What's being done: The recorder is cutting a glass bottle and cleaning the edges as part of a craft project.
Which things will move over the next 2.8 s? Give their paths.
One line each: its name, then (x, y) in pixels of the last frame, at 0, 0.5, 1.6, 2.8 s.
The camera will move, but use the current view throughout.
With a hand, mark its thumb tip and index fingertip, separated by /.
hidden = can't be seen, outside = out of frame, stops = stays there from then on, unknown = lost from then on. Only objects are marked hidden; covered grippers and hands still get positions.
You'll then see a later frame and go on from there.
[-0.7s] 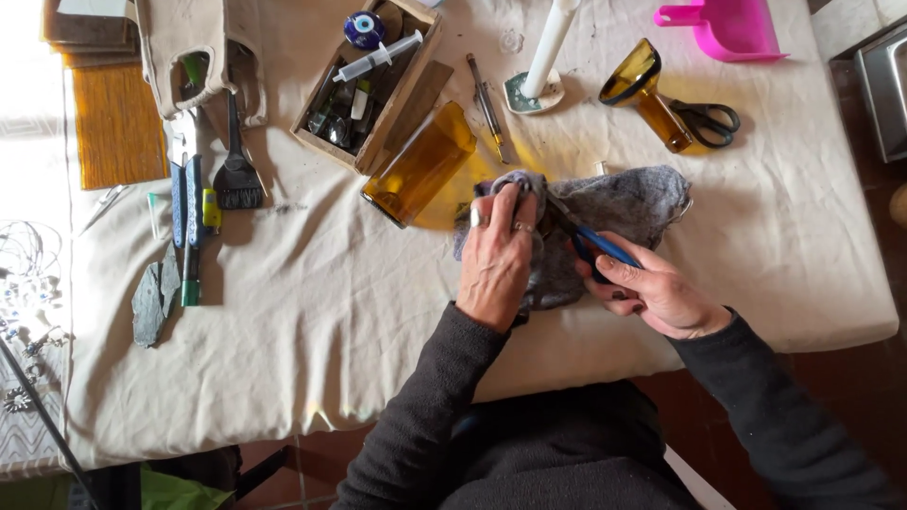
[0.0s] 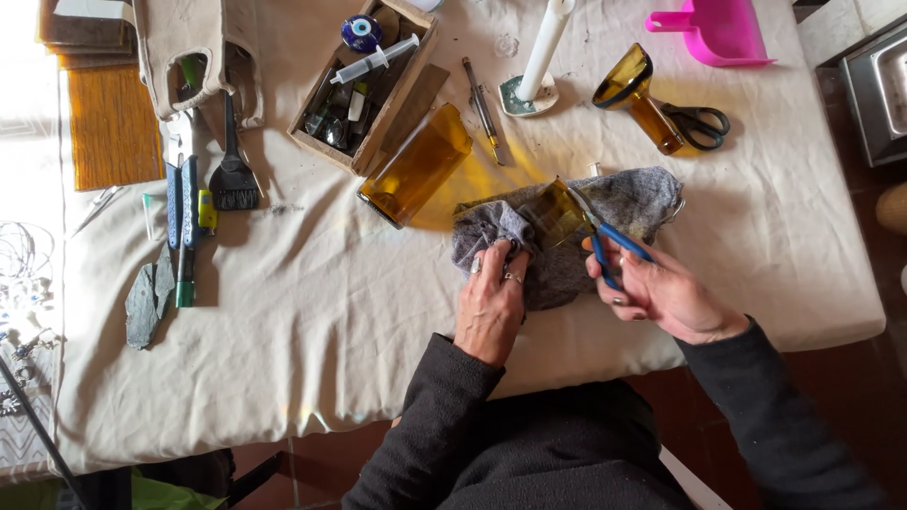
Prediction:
blue-handled pliers: (601, 234) (629, 280) (607, 266) (618, 265)
small amber glass piece: (554, 211) (567, 205) (570, 200) (557, 214)
left hand: (514, 286)/(523, 251) (528, 274)/(535, 243) (526, 273)/(534, 244) (474, 263)/(487, 238)
right hand: (631, 258)/(593, 253) (628, 324)/(625, 272) (609, 305)/(605, 266) (631, 299)/(617, 290)

